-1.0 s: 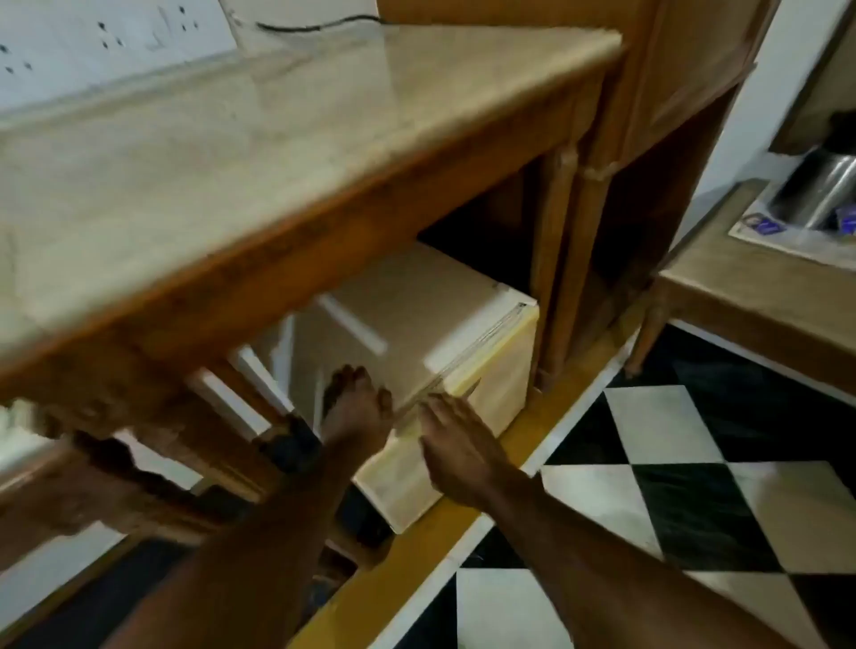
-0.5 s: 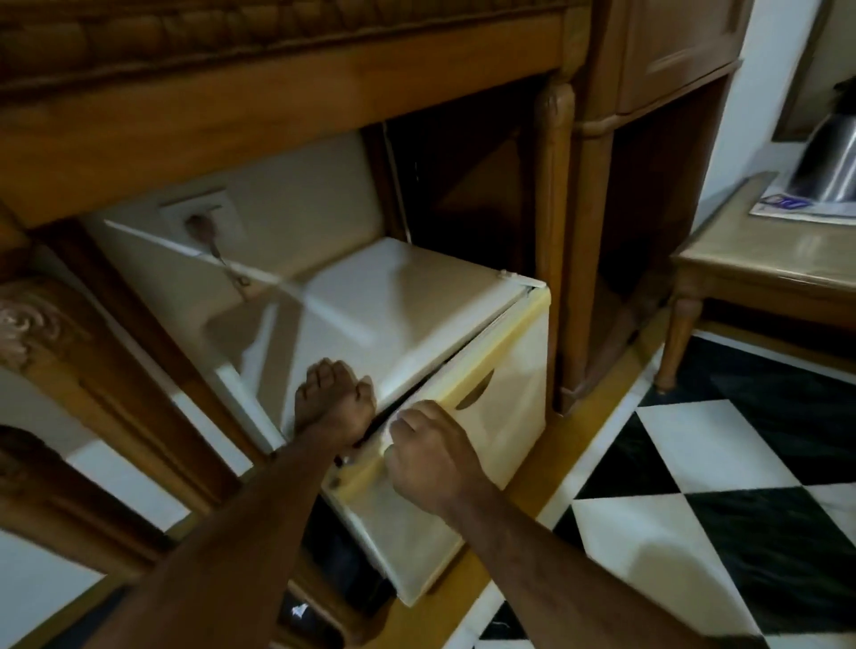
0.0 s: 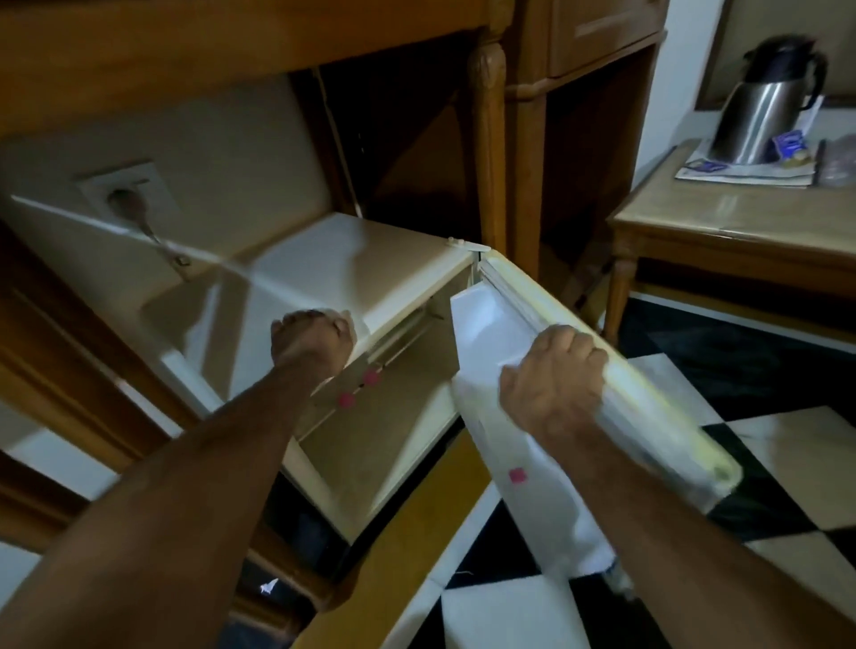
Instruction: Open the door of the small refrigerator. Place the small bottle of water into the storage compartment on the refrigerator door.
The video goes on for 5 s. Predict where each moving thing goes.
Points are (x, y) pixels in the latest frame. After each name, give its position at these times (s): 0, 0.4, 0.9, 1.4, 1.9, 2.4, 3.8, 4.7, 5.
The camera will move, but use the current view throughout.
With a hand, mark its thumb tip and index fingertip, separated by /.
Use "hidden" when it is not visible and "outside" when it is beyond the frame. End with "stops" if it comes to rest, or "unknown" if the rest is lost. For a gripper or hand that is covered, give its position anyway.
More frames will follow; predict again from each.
small refrigerator door: (582, 428) (628, 374) (614, 339) stops
small water bottle with pink cap: (498, 439) (498, 439) (554, 403) (516, 360) stops
small water bottle with pink cap: (353, 375) (353, 375) (353, 375) (353, 375) (354, 374) (429, 398) (536, 372) stops
small water bottle with pink cap: (328, 393) (328, 393) (328, 393) (328, 393) (328, 393) (328, 393) (328, 393) (444, 429) (584, 402)
left hand: (341, 314)/(318, 331) (356, 317)/(317, 329) (369, 313)/(326, 338) (354, 315)/(319, 320) (355, 315)/(319, 323) (357, 314)/(318, 314) (354, 314)/(316, 312) (355, 313)/(316, 315) (359, 312)/(315, 319)
right hand: (513, 364)/(570, 334) (596, 315)/(636, 298) (588, 408)/(594, 423) (514, 345)/(524, 335) (352, 373)/(371, 362) (450, 420)/(453, 414) (477, 384)/(491, 364) (472, 446)/(478, 428) (598, 391)/(611, 394)

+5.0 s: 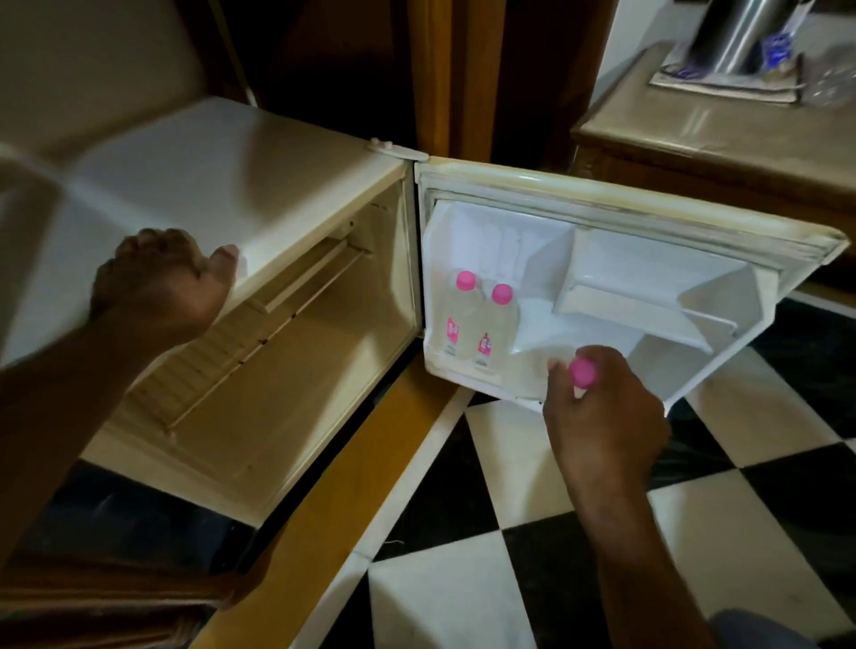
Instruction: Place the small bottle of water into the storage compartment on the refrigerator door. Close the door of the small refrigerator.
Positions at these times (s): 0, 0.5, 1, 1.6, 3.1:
small refrigerator door: (609, 281) (609, 281) (609, 281) (588, 332) (281, 395)
small water bottle with pink cap: (548, 375) (522, 344) (519, 363) (519, 363) hidden
right hand: (565, 356)/(579, 360) (515, 309)/(538, 327) (530, 311)/(544, 339) (518, 208)/(525, 200) (342, 279)/(337, 249)

